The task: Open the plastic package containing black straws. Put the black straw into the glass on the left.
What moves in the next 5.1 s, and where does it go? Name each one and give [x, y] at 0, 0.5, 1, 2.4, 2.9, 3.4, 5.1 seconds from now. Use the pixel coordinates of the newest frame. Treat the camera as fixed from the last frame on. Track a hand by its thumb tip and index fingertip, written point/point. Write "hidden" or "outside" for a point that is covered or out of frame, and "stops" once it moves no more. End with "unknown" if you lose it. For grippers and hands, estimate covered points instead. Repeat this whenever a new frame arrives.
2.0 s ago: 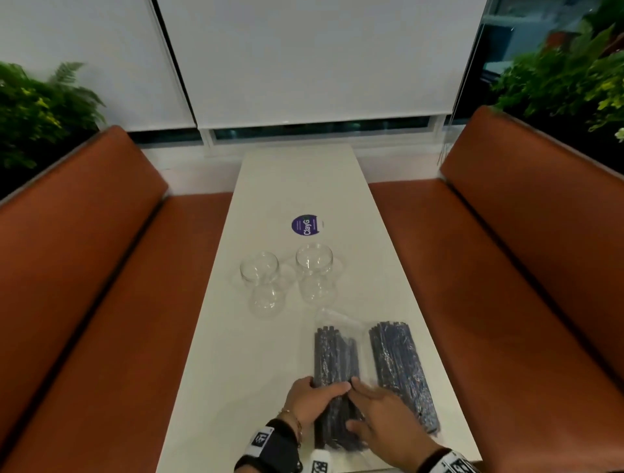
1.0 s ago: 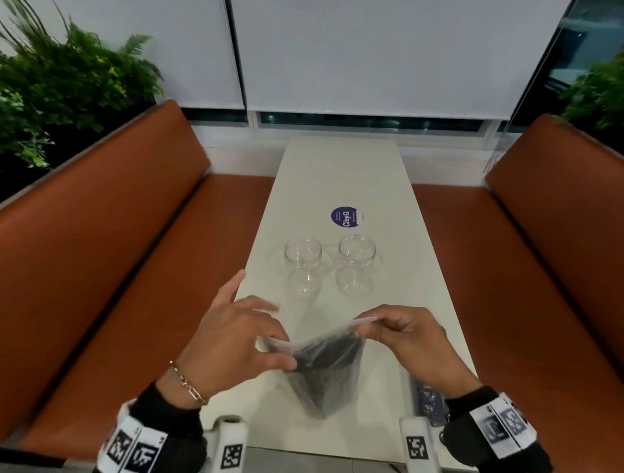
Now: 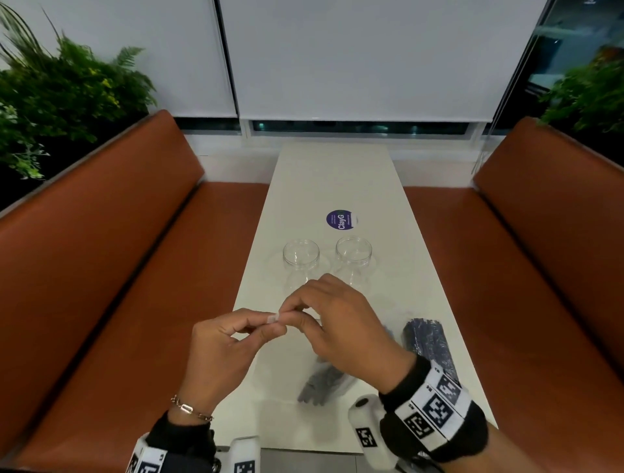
bundle of thick black straws: [330, 380] [333, 363] [345, 364] [333, 350] [335, 355] stops
wide clear plastic bag: [317, 371] [308, 353] [326, 350] [322, 369] [324, 373] [320, 378] [317, 377]
left hand: [280, 332]/[277, 321] [271, 322]/[266, 319] [293, 352]/[279, 314] unknown
right hand: [281, 313]/[285, 315] [347, 311]/[351, 312] [395, 364]/[402, 304] [355, 365]/[335, 334] [364, 358]/[365, 342] [334, 368]/[333, 323] [319, 386]/[335, 335]

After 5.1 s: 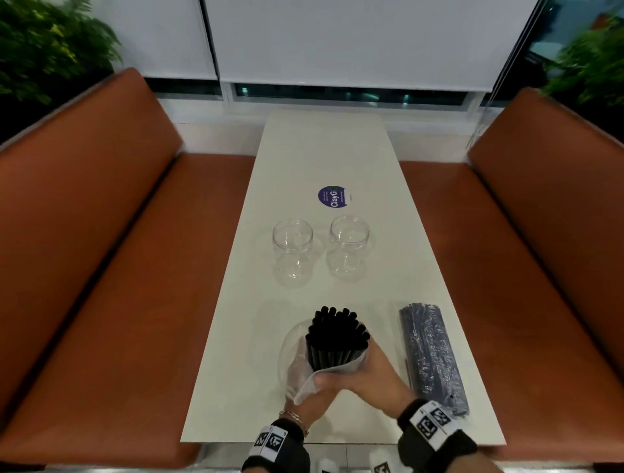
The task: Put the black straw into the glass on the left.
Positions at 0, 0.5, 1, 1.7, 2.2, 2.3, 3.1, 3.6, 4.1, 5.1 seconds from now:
bundle of thick black straws: [335, 351] [336, 334] [283, 322] [254, 212] [277, 216] [278, 218] [266, 199] [281, 233] [288, 236] [288, 236]
wide clear plastic bag: [314, 373] [323, 363] [290, 366] [210, 174] [244, 163] [244, 162] [270, 166] [293, 150] [244, 106] [306, 380]
right hand: [316, 383]/[332, 326] [316, 378]/[321, 312] [298, 374]/[292, 292] [273, 240]/[276, 172] [275, 250]/[277, 222] [275, 252]/[277, 228] [297, 251]/[292, 254] [273, 256]/[282, 243] [275, 241]/[300, 194] [365, 365]/[361, 378]

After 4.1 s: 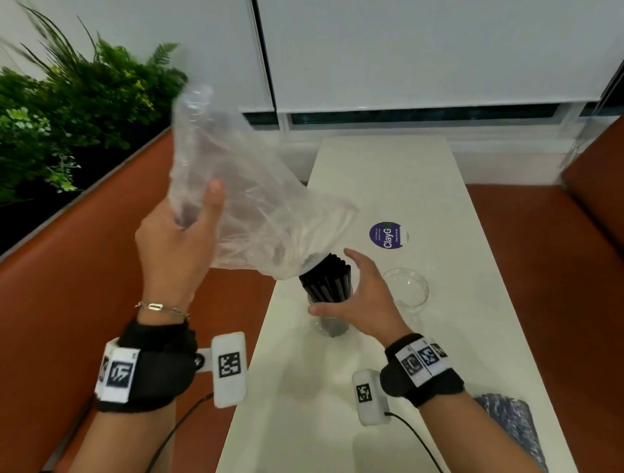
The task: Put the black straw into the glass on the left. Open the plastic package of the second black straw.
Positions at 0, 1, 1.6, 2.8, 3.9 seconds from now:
wide clear plastic bag: [253, 200] outside outside [341, 443] [315, 436]
bundle of thin black straws: [512, 429] [512, 429] [512, 429] [512, 429] [510, 458]
narrow clear plastic bag: [512, 427] [512, 427] [512, 427] [512, 427] [510, 452]
left hand: [220, 184]/[206, 236] [233, 465]/outside outside [266, 370]/[262, 406] outside/[456, 457]
right hand: [310, 311]/[343, 251] outside outside/[395, 444] [413, 409]/[405, 405] [489, 460]/[547, 424]

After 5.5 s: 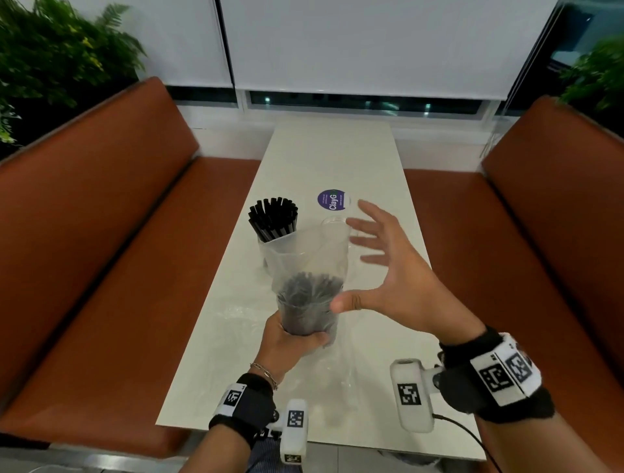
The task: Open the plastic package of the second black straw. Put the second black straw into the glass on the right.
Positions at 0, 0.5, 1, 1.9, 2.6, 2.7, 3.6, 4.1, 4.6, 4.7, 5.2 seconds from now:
bundle of thin black straws: [309, 304] [327, 302] [319, 313] [328, 321] [298, 244] [299, 236] [331, 234] [300, 213] [333, 235] [330, 236] [345, 243]
narrow clear plastic bag: [308, 283] [329, 291] [320, 323] [327, 336] [292, 257] [292, 244] [282, 227] [291, 207] [343, 192] [338, 190] [360, 186]
left hand: [324, 341]/[319, 320] [354, 314]/[328, 285] [327, 352]/[321, 325] [349, 333]/[333, 308] [310, 274]/[296, 256] [307, 264]/[291, 244] [316, 248]/[318, 231] [346, 222]/[338, 220] [372, 172]/[333, 110] [351, 181]/[309, 144] [385, 154]/[361, 142]
right hand: [332, 308]/[351, 210] [303, 332]/[319, 274] [297, 343]/[307, 315] [321, 354]/[322, 331] [342, 263]/[355, 231] [339, 243]/[358, 211] [334, 269]/[339, 214] [334, 258]/[340, 240] [331, 262]/[345, 236] [330, 263]/[343, 236] [329, 262]/[352, 231]

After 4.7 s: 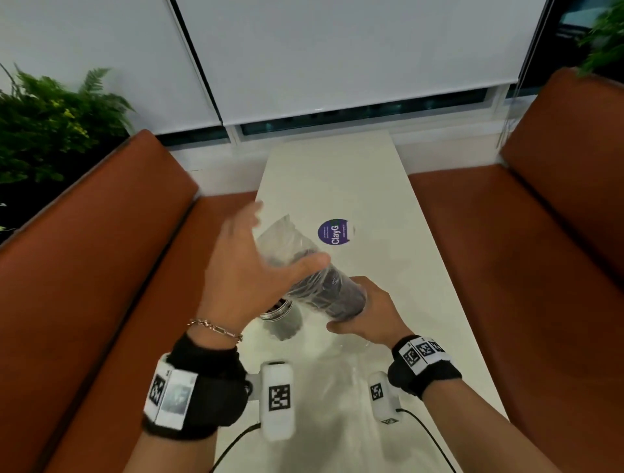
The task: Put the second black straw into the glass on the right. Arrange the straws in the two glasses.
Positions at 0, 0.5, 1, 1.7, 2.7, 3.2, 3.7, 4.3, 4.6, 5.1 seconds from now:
bundle of thin black straws: [330, 291] [348, 296] [348, 296] [348, 296] [348, 296] [348, 296] [348, 296] [348, 296] [338, 289] [341, 294]
narrow clear plastic bag: [312, 270] [344, 254] [277, 237] [301, 420] [292, 463] [278, 416] [285, 410] [294, 403] stops
left hand: [328, 254]/[274, 208] [369, 207]/[339, 192] [171, 132]/[158, 176] [189, 397]/[208, 426] [190, 449]/[202, 452] [182, 398]/[187, 402] [196, 390]/[195, 397] [357, 338]/[316, 292] [352, 292]/[356, 289] [363, 314]/[345, 285]
right hand: [332, 330]/[345, 290] [330, 329]/[354, 282] [329, 326]/[346, 281] [438, 348]/[377, 364] [383, 422]/[375, 434] [338, 390]/[359, 386] [360, 417]/[369, 418] [312, 319]/[357, 247] [307, 304]/[329, 251] [323, 291]/[325, 278]

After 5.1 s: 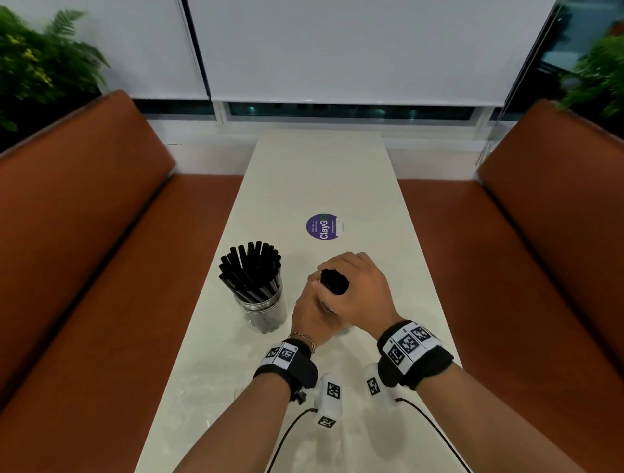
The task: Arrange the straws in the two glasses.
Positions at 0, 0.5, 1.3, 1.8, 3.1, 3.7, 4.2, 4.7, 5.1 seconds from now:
bundle of thick black straws: [255, 283] [255, 283] [255, 283] [247, 266] [255, 281] [263, 281] stops
left hand: [355, 312]/[338, 281] [358, 315]/[332, 280] [254, 328]/[233, 311] [258, 300]/[257, 272] [285, 314]/[257, 272] [275, 318]/[231, 265] [202, 393]/[157, 377] [204, 436]/[177, 420] outside/[222, 462]
right hand: [319, 285]/[322, 273] [317, 291]/[322, 268] [229, 323]/[262, 254] [194, 288]/[258, 228] [229, 287]/[232, 257] [222, 291]/[228, 248] [312, 415]/[334, 363] [332, 421]/[352, 385] [368, 446]/[345, 436]

